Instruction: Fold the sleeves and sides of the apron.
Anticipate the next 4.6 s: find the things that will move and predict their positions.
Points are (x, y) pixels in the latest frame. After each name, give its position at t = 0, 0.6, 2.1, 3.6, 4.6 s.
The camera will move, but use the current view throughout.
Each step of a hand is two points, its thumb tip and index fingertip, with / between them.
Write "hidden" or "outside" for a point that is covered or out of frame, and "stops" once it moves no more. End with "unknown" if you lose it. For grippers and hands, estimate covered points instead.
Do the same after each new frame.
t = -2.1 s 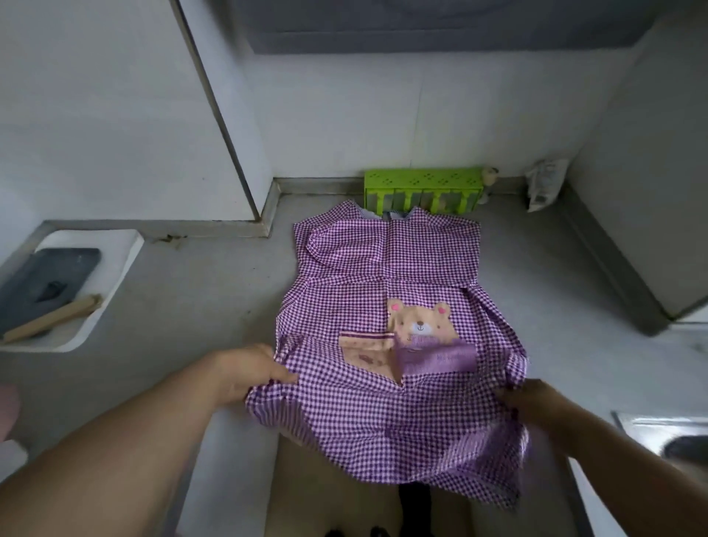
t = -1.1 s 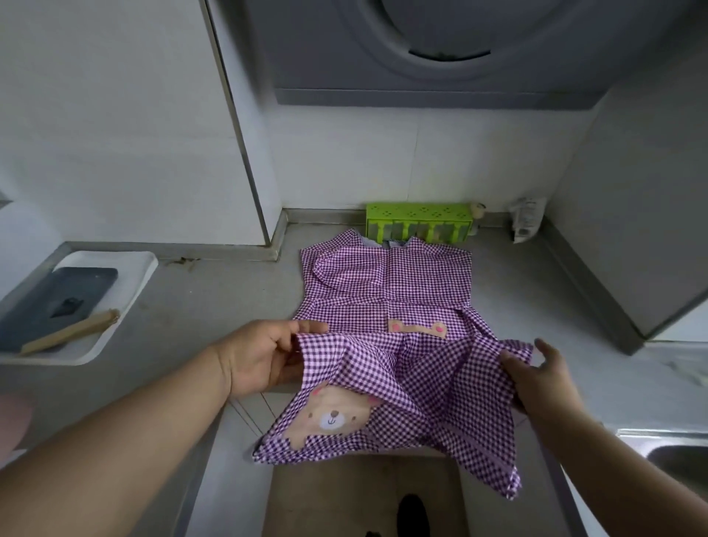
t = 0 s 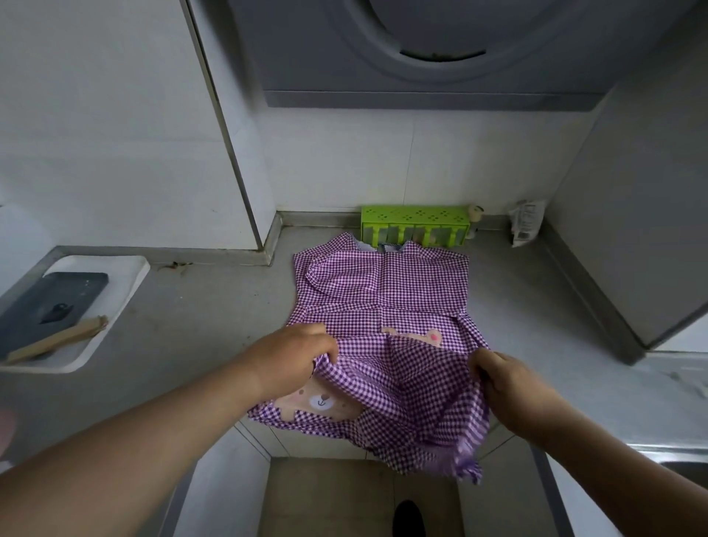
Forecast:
purple gingham apron: (384, 345) (390, 338) (382, 319) (377, 329) (381, 337)
left hand: (304, 354)/(338, 360) (311, 331)/(319, 341) (290, 252)/(289, 272) (344, 340)/(332, 294) (340, 336)/(331, 304)
right hand: (479, 374)/(470, 380) (485, 324)/(479, 347) (462, 253)/(463, 256) (354, 317)/(339, 301) (359, 309)/(352, 287)

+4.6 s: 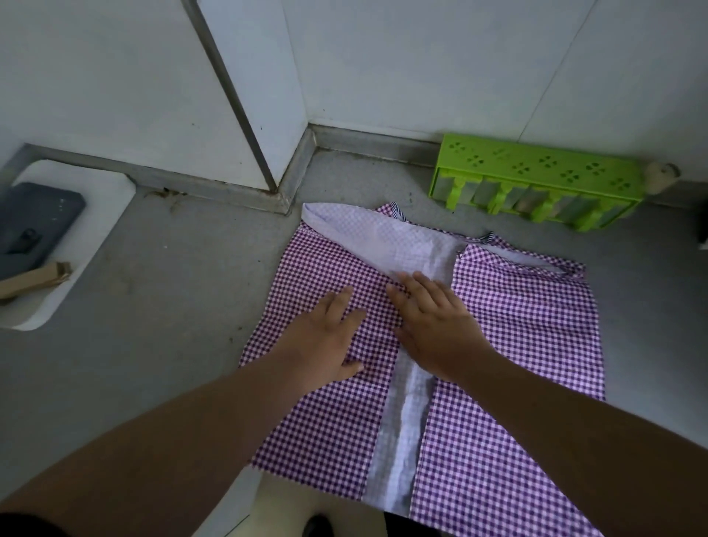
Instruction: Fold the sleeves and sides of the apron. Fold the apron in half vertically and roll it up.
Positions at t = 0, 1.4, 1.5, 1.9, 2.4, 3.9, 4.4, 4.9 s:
purple gingham apron: (426, 382) (418, 386) (420, 390) (410, 416) (433, 335) (430, 323) stops
left hand: (364, 364)/(361, 305) (273, 439)/(283, 425) (266, 435)/(280, 423) (253, 388)/(264, 380) (318, 235)/(308, 235) (397, 354)/(396, 278) (425, 352)/(420, 278) (429, 352)/(420, 279)
right hand: (400, 327)/(398, 285) (499, 525)/(481, 496) (507, 525)/(494, 502) (561, 493)/(546, 456) (539, 290)/(538, 280) (475, 235)/(488, 201) (435, 291)/(428, 261) (420, 279)/(419, 248)

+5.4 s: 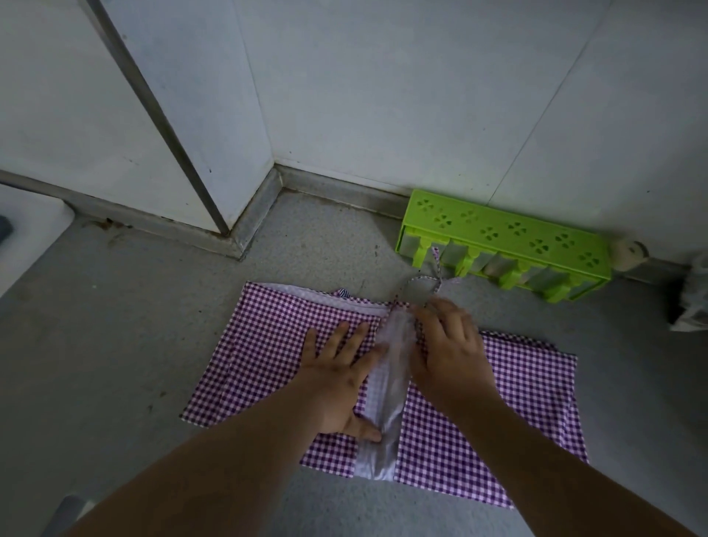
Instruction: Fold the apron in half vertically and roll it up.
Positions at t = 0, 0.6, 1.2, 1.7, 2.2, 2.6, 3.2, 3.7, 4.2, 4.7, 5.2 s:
purple gingham apron: (387, 390) (378, 400) (349, 429) (309, 414) (384, 481) (397, 458) (400, 451) (388, 450) (396, 456) (388, 453) (391, 455)
left hand: (382, 433)/(382, 339) (286, 358)/(265, 316) (225, 379)/(211, 354) (191, 329)/(203, 305) (425, 497)/(442, 435) (361, 481)/(378, 407) (352, 495)/(373, 388) (350, 498)/(375, 388) (352, 502)/(375, 390) (352, 498)/(375, 387) (331, 346)/(346, 313)
right hand: (413, 341)/(418, 306) (399, 392)/(436, 348) (400, 470)/(443, 418) (393, 502)/(428, 447) (461, 461)/(451, 452) (457, 501)/(479, 474) (367, 443)/(386, 389) (406, 428)/(426, 376) (464, 474)/(490, 428) (380, 440)/(403, 390) (423, 443)/(446, 395)

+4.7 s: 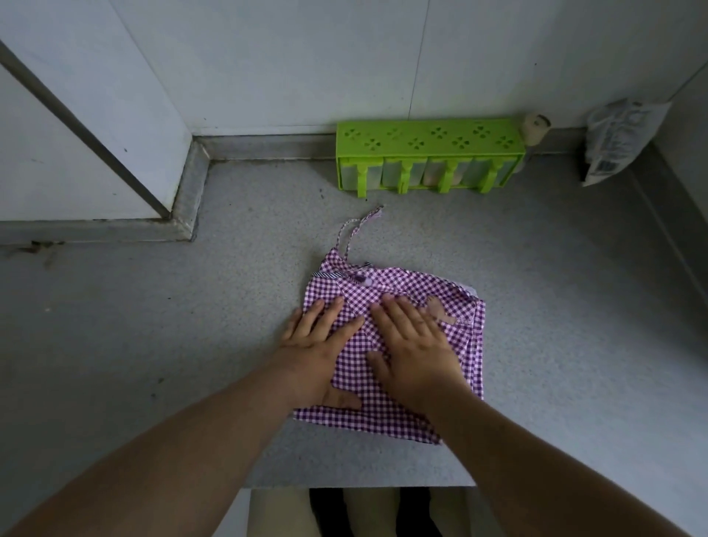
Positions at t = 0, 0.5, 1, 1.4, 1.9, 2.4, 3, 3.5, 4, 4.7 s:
purple gingham apron: (382, 354) (386, 357) (385, 357) (385, 356) (384, 355) (384, 355) (384, 356) (390, 346) (389, 329) (386, 343)
left hand: (363, 400)/(356, 307) (307, 289)/(312, 258) (343, 268)/(354, 263) (303, 238)/(308, 242) (322, 268)/(331, 262) (310, 260)/(298, 276) (349, 340)/(373, 317) (318, 350)/(349, 333) (319, 386)/(334, 343) (320, 321)/(307, 306)
right hand: (372, 345)/(380, 300) (408, 335)/(417, 291) (408, 336)/(416, 292) (407, 336)/(416, 293) (409, 337)/(416, 293) (408, 338)/(416, 294) (405, 338)/(415, 293) (405, 448)/(410, 384) (423, 376)/(424, 355) (432, 314)/(436, 314)

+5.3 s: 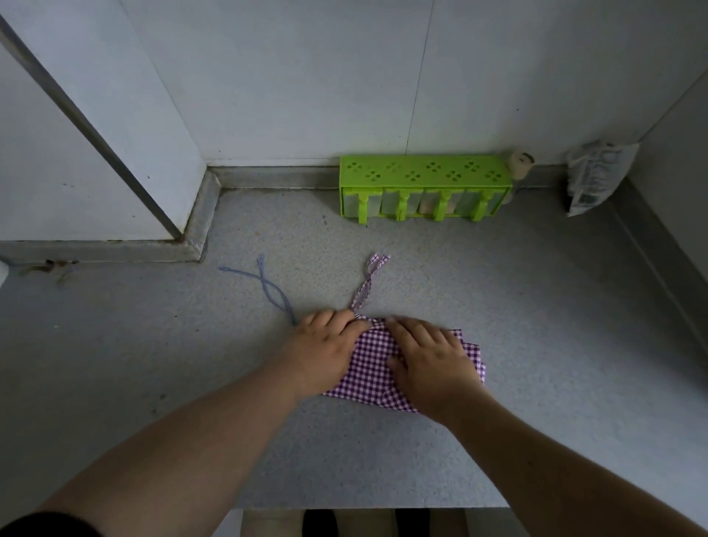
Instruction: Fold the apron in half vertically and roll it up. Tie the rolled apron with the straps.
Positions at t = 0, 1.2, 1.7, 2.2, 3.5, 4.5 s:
purple gingham apron: (387, 363) (388, 368) (390, 361) (406, 369) (418, 398) (408, 408)
left hand: (348, 348)/(362, 320) (340, 330)/(344, 329) (342, 332)/(350, 323) (345, 328)/(352, 325) (350, 322)/(377, 328) (437, 350)/(426, 360)
right hand: (392, 353)/(390, 322) (375, 309)/(377, 308) (374, 323)/(380, 315) (362, 372)/(375, 346) (446, 335)/(433, 332) (439, 343)/(437, 357)

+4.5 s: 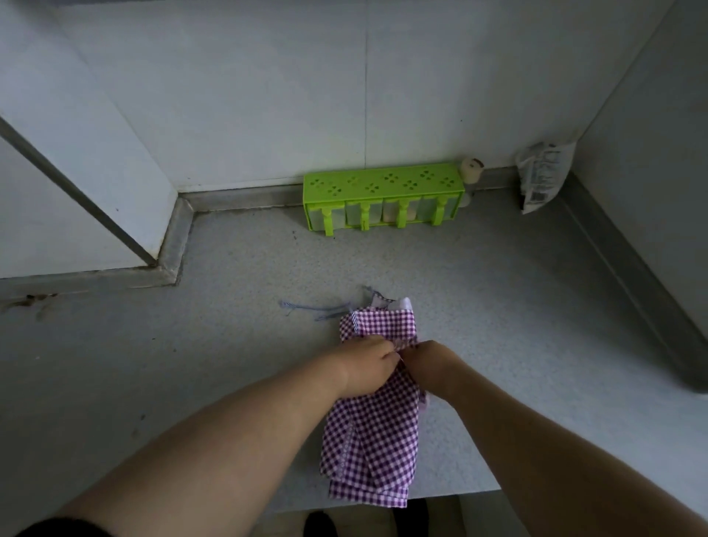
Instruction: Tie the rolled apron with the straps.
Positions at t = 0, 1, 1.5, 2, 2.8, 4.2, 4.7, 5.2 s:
left hand: (398, 350)/(392, 361) (422, 356)/(401, 357) (425, 363)/(419, 372) (422, 357)/(416, 365) (421, 362)/(410, 371) (410, 355)/(402, 361) stops
right hand: (402, 343)/(404, 357) (447, 370)/(454, 384) (427, 347)/(431, 358) (420, 371)/(425, 351) (433, 363)/(442, 368) (418, 364)/(432, 381) (413, 361)/(422, 375) (424, 371)/(420, 378)

